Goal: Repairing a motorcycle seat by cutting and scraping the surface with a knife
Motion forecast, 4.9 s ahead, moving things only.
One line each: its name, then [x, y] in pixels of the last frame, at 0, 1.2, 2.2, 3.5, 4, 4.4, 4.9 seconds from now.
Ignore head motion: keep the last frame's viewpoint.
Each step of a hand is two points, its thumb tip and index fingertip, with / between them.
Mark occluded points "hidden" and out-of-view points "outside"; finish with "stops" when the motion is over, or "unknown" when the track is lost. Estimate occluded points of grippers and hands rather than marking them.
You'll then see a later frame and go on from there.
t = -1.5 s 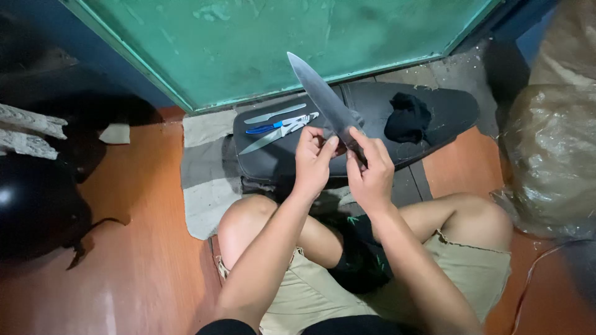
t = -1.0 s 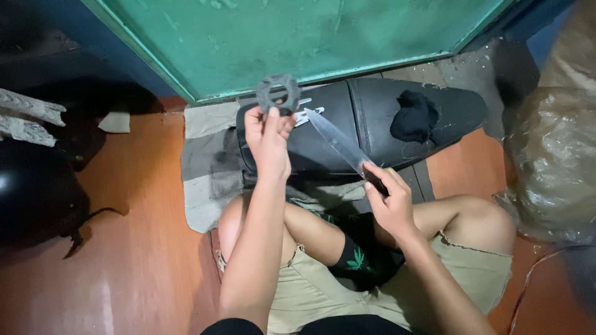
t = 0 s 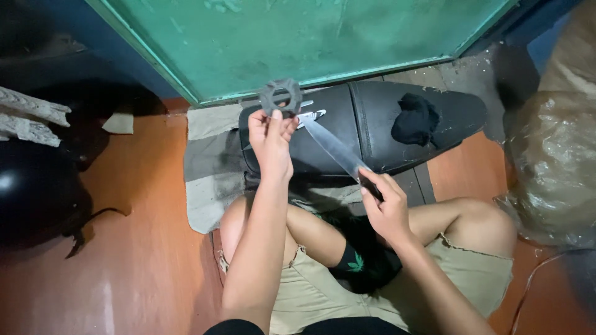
large chef's knife with black handle: [347, 161] [347, 137] [358, 143] [352, 115] [354, 165] [367, 120] [359, 154]
gray ring-shaped sharpening stone: [281, 98] [285, 102] [277, 98] [325, 114] [293, 98] [335, 118] [306, 103]
left hand: [275, 111]/[271, 111] [281, 112]/[276, 113] [271, 112]/[267, 113] [320, 126]/[314, 124] [286, 112]/[281, 112] [328, 129]/[320, 125] [300, 114]/[294, 113]
right hand: [362, 187]/[359, 169] [365, 170]/[363, 152] [373, 177]/[374, 159] [367, 145]/[358, 135] [375, 180]/[365, 174] [380, 150]/[372, 140] [382, 175]/[371, 167]

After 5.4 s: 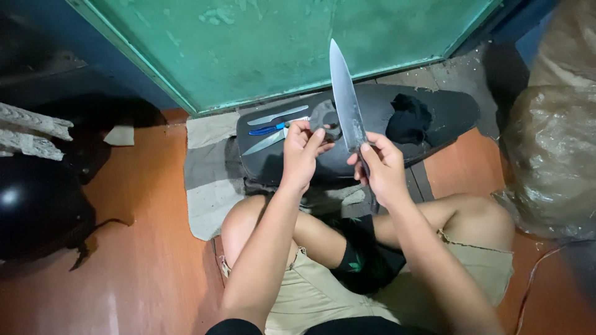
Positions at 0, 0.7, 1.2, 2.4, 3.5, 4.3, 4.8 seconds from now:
large chef's knife with black handle: [350, 121] [354, 148] [345, 137] [360, 159] [369, 149] [359, 158] [358, 121]
gray ring-shaped sharpening stone: [326, 120] [289, 107] [312, 117] [279, 102] [282, 105] [289, 106] [336, 136]
left hand: [320, 130]/[312, 127] [281, 120]/[276, 120] [307, 127]/[301, 124] [270, 114]/[265, 115] [273, 118]/[269, 118] [281, 117]/[276, 116] [331, 140]/[324, 134]
right hand: [364, 146]/[357, 134] [378, 167]/[368, 162] [365, 159]/[356, 152] [385, 175]/[379, 168] [395, 164]/[386, 160] [385, 171]/[379, 166] [372, 145]/[367, 143]

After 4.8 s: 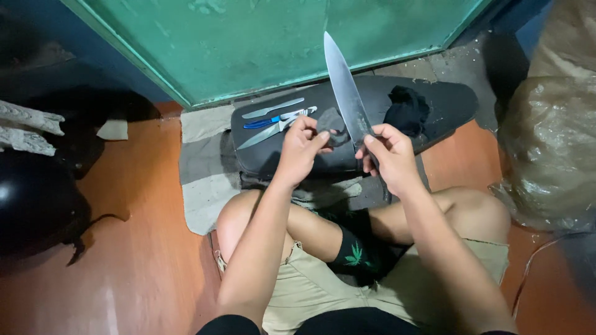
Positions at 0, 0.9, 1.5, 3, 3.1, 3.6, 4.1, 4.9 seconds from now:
large chef's knife with black handle: [354, 114] [354, 121] [361, 151] [353, 130] [356, 141] [358, 123] [356, 147] [356, 136]
gray ring-shaped sharpening stone: [332, 128] [325, 122] [286, 98] [320, 119] [307, 107] [326, 122] [301, 102] [318, 117]
left hand: [326, 132]/[320, 127] [317, 128]/[312, 124] [275, 110]/[271, 108] [313, 124]/[309, 120] [299, 117]/[294, 114] [318, 128]/[312, 124] [291, 114]/[286, 112] [311, 123]/[305, 119]
right hand: [368, 138]/[363, 136] [373, 143]/[367, 144] [384, 164]/[380, 166] [372, 147]/[368, 148] [377, 157]/[373, 159] [376, 142]/[372, 143] [379, 161]/[375, 164] [376, 153]/[372, 154]

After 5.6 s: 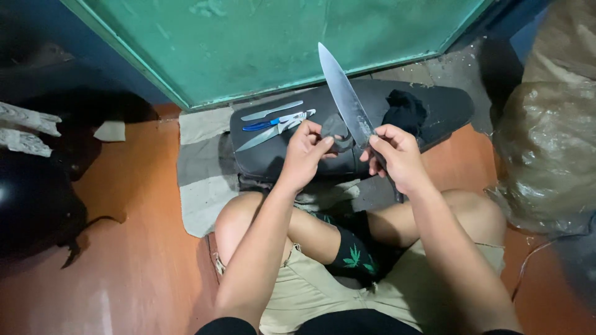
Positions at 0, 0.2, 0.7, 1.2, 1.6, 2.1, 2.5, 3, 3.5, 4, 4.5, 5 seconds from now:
large chef's knife with black handle: [355, 118] [361, 133] [361, 125] [358, 143] [362, 128] [354, 140] [367, 137] [357, 145] [363, 132] [369, 148] [344, 115] [357, 134]
gray ring-shaped sharpening stone: [336, 134] [323, 122] [324, 122] [308, 111] [317, 118] [312, 113] [299, 107] [317, 121] [319, 121] [315, 115] [325, 125] [300, 109]
left hand: [330, 137]/[324, 132] [316, 129]/[309, 124] [315, 129]/[309, 125] [301, 119]/[296, 117] [309, 126]/[303, 122] [303, 121]/[300, 117] [290, 116]/[285, 114] [310, 126]/[305, 123] [310, 128]/[303, 123] [307, 123]/[302, 119] [316, 130]/[309, 127] [292, 119]/[287, 116]
right hand: [372, 139]/[369, 139] [379, 151]/[375, 152] [379, 145]/[376, 144] [380, 158]/[376, 159] [379, 146]/[375, 146] [375, 155]/[372, 157] [391, 153]/[388, 155] [379, 159]/[375, 161] [384, 149]/[380, 150] [391, 161]/[388, 164] [366, 145]/[362, 128] [373, 155]/[370, 141]

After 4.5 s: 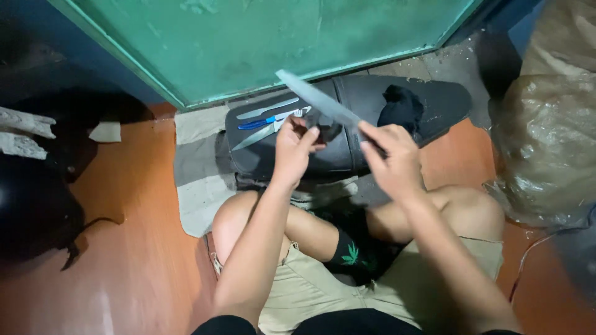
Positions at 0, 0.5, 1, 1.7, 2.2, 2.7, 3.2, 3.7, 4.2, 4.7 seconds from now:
large chef's knife with black handle: [341, 114] [354, 132] [360, 103] [354, 147] [333, 113] [354, 134] [346, 111] [353, 147] [336, 117] [355, 137]
gray ring-shaped sharpening stone: [322, 124] [297, 107] [328, 121] [282, 101] [322, 127] [269, 98] [327, 128] [287, 102] [325, 130] [274, 97]
left hand: [314, 129]/[306, 125] [289, 118]/[284, 115] [320, 129]/[313, 124] [271, 114]/[267, 113] [315, 127]/[308, 124] [261, 110]/[256, 109] [323, 134]/[318, 128] [278, 112]/[273, 110] [319, 131]/[313, 127] [264, 110]/[260, 109]
right hand: [364, 143]/[359, 126] [371, 153]/[368, 139] [377, 132]/[370, 126] [378, 161]/[373, 154] [354, 140]/[348, 127] [372, 157]/[368, 145] [366, 135]/[362, 124] [384, 162]/[377, 153] [352, 146]/[351, 134] [375, 160]/[372, 149]

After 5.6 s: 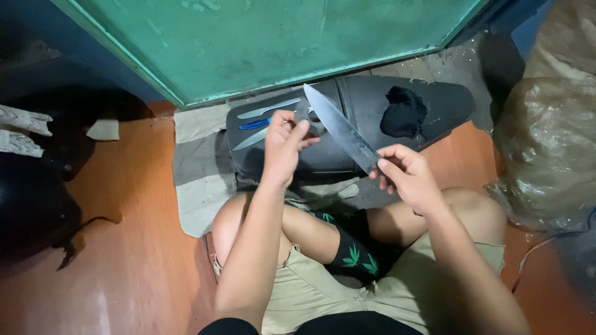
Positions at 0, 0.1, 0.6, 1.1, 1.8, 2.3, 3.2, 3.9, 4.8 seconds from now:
large chef's knife with black handle: [355, 145] [357, 151] [341, 114] [348, 136] [352, 123] [367, 138] [360, 149] [350, 127] [344, 123]
gray ring-shaped sharpening stone: [310, 116] [298, 104] [324, 126] [291, 101] [328, 128] [288, 101] [283, 99] [324, 125] [330, 136]
left hand: [304, 123]/[299, 119] [288, 116]/[284, 113] [315, 129]/[307, 125] [280, 113]/[275, 112] [322, 133]/[316, 127] [278, 113]/[272, 112] [274, 113]/[269, 112] [318, 131]/[313, 126] [329, 135]/[322, 129]
right hand: [381, 162]/[375, 156] [388, 167]/[381, 162] [364, 143]/[360, 129] [369, 161]/[366, 149] [374, 146]/[368, 138] [395, 161]/[390, 152] [381, 169]/[378, 157] [374, 151]/[368, 144] [363, 150]/[361, 136]

